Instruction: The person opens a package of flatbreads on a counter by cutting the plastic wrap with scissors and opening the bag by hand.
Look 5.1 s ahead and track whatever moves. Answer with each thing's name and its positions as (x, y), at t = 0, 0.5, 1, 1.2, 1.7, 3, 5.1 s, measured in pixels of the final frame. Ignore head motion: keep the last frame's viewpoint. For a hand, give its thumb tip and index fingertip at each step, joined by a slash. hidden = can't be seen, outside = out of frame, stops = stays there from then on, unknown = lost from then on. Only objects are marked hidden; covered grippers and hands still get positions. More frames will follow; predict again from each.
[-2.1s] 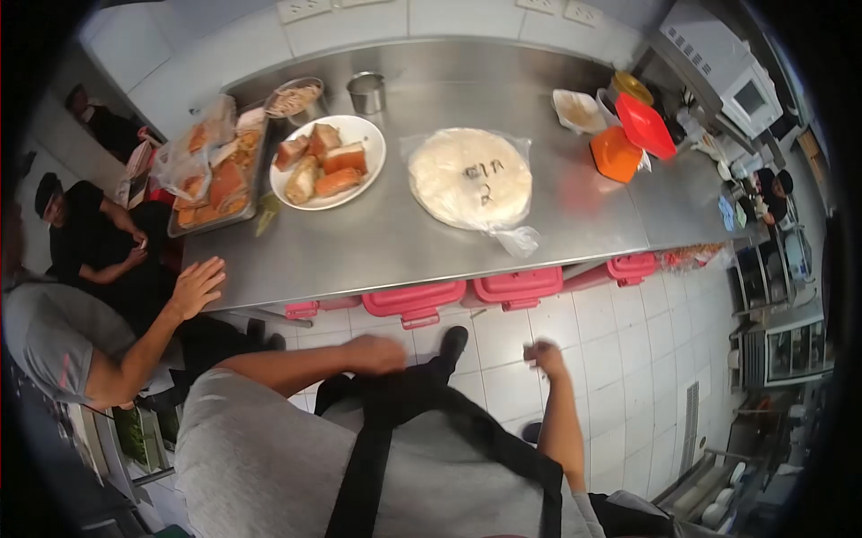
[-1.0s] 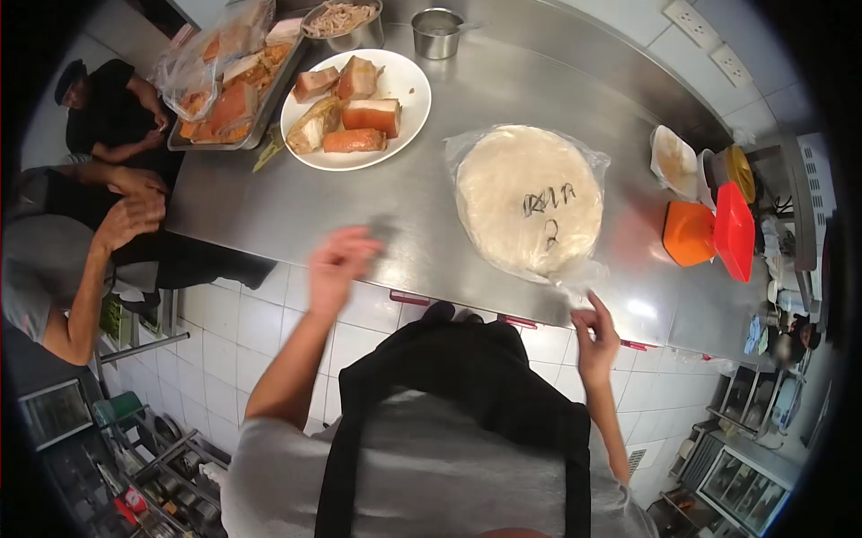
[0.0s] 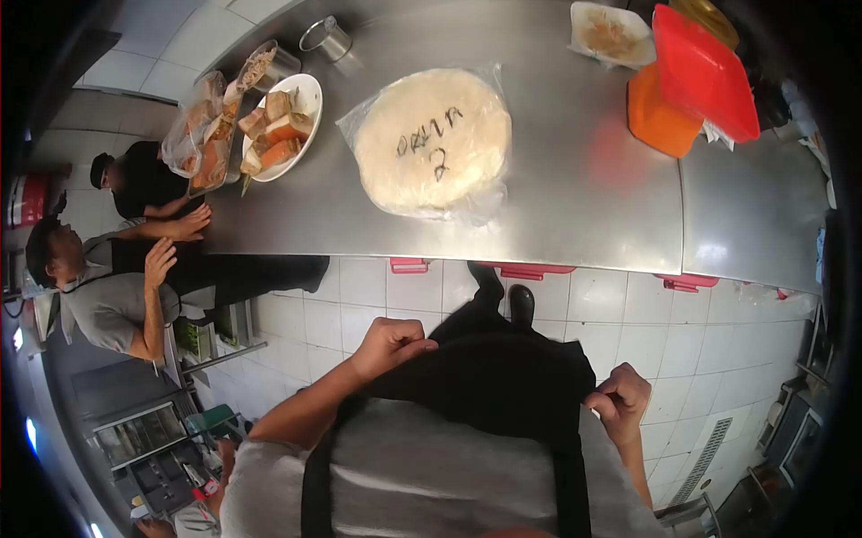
left hand: (433, 345)/(411, 347) (329, 369)/(334, 363) (345, 358)/(324, 312) (346, 357)/(309, 316) (260, 430)/(219, 447) (382, 434)/(328, 445) unknown
right hand: (577, 409)/(603, 397) (541, 405)/(527, 403) (457, 436)/(509, 412) (425, 432)/(490, 403) (479, 499)/(419, 474) unknown

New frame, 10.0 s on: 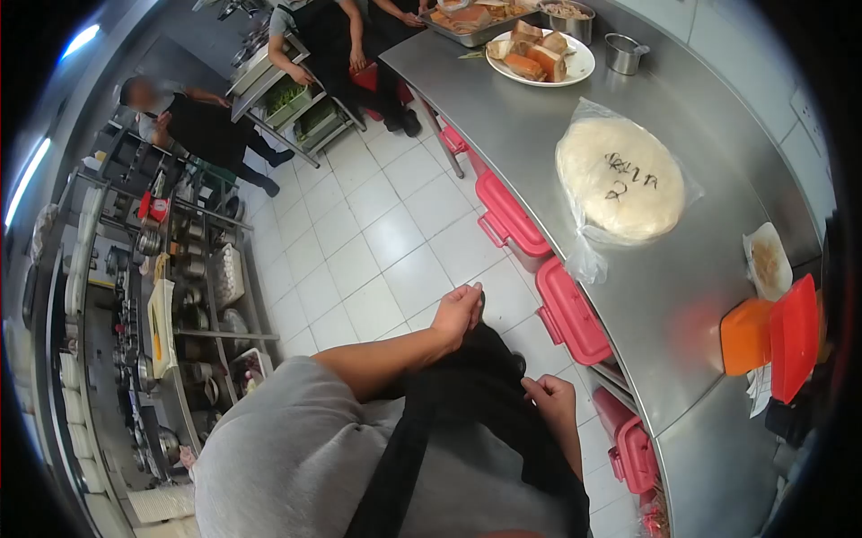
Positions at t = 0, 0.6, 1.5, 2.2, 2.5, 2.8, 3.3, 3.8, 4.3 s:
left hand: (478, 282)/(475, 302) (343, 39)/(312, 42) (398, 191)/(407, 183) (546, 250)/(557, 253) (478, 221)/(474, 249) (496, 227)/(490, 260) (496, 227)/(487, 261) (488, 238)/(481, 271) (493, 254)/(482, 286)
right hand: (523, 383)/(530, 398) (549, 356)/(552, 353) (556, 396)/(561, 392) (495, 426)/(514, 396) outside (520, 437)/(515, 455) (521, 423)/(513, 439) (525, 433)/(517, 451) (511, 458)/(502, 475)

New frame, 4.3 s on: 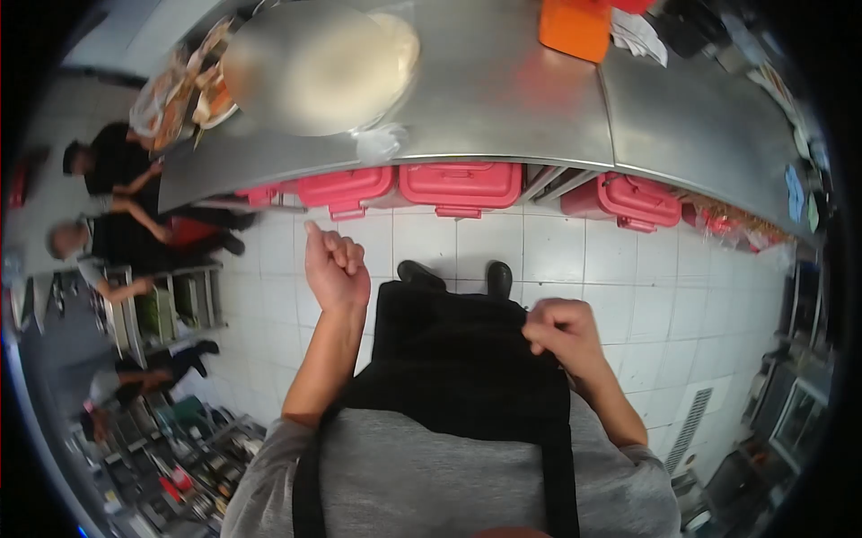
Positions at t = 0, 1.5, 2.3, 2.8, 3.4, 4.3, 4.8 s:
clear plastic bag of round flatbreads: (347, 73) (353, 69) (360, 71) (362, 72) (364, 72) (400, 80) (401, 82)
left hand: (304, 223)/(326, 250) (360, 129)/(355, 109) (394, 99)/(388, 92) (392, 112)/(385, 98) (397, 119)/(392, 116) (476, 125)/(471, 113) (467, 126)/(463, 117)
right hand: (521, 325)/(538, 344) (382, 114)/(381, 110) (404, 94)/(401, 87) (416, 111)/(411, 102) (406, 115)/(399, 103) (495, 118)/(487, 109) (486, 125)/(483, 113)

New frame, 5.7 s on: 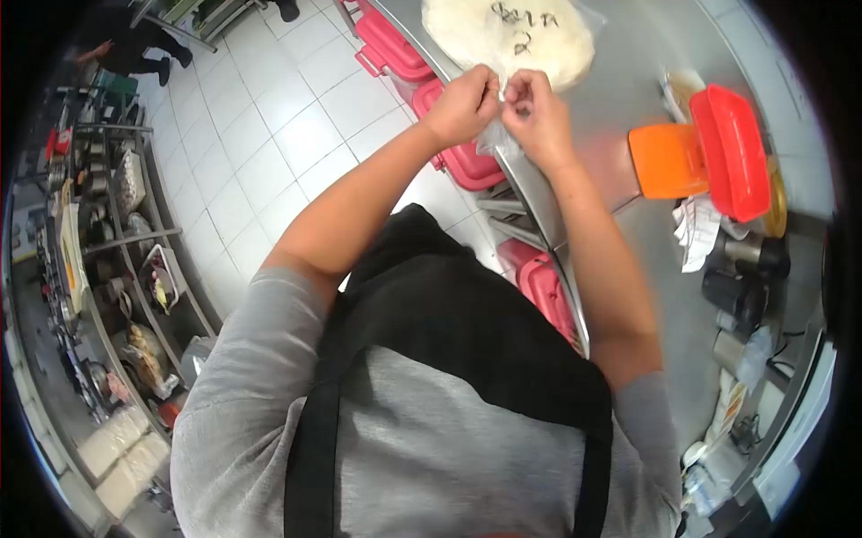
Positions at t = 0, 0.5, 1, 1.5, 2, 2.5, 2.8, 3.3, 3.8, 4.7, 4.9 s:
clear plastic bag of round flatbreads: (509, 30) (500, 18) (491, 4) outside (483, 1) (481, 10) (495, 10) (491, 3) (488, 2) (490, 7) (494, 7)
left hand: (495, 94)/(492, 86) (499, 69)/(520, 59) (486, 16)/(486, 19) (462, 25)/(472, 20) (458, 26)/(462, 19) (463, 26)/(465, 20) (472, 30)/(474, 22) (471, 27)/(486, 11) (465, 31)/(479, 17) (462, 28)/(477, 18) (468, 57)/(503, 42)
right hand: (506, 103)/(514, 82) (528, 75)/(547, 61) (478, 45)/(490, 46) (474, 46)/(483, 46) outside/(400, 13) (425, 123)/(421, 150) (457, 173)/(452, 195) (428, 134)/(425, 163) (426, 101)/(419, 130) (471, 58)/(477, 51) (497, 77)/(492, 73)

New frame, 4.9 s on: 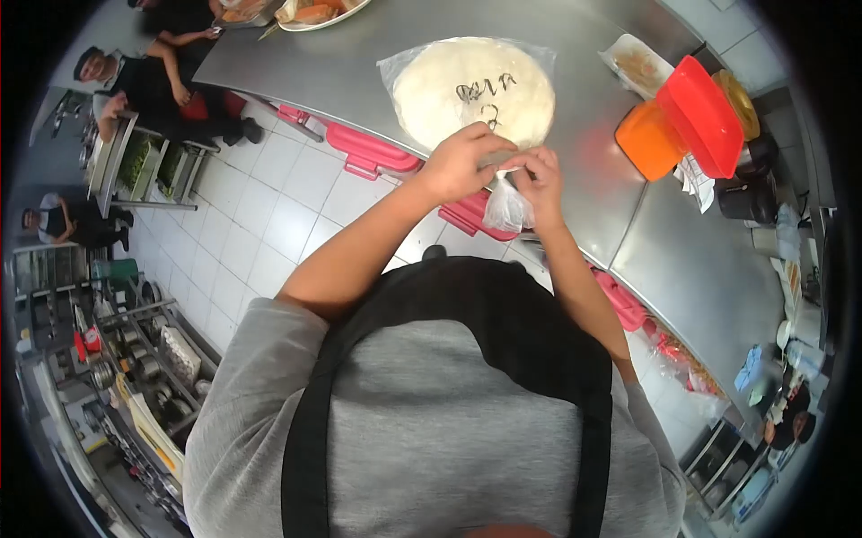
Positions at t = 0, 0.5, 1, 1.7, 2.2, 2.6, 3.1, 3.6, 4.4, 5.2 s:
clear plastic bag of round flatbreads: (473, 95) (517, 122) (528, 130) (529, 130) (528, 131) (528, 131) (550, 132) (561, 141) stops
left hand: (492, 167)/(513, 142) (567, 196)/(570, 187) (589, 211)/(598, 193) (580, 204)/(591, 191) (387, 495)/(233, 465) unknown
right hand: (516, 168)/(513, 169) (588, 204)/(594, 195) (599, 202)/(591, 194) (599, 199)/(608, 177) (630, 214)/(628, 208) (634, 218)/(633, 213) (643, 232)/(643, 226) (638, 248)/(638, 240) (734, 347)/(703, 310) (729, 390)/(732, 374)

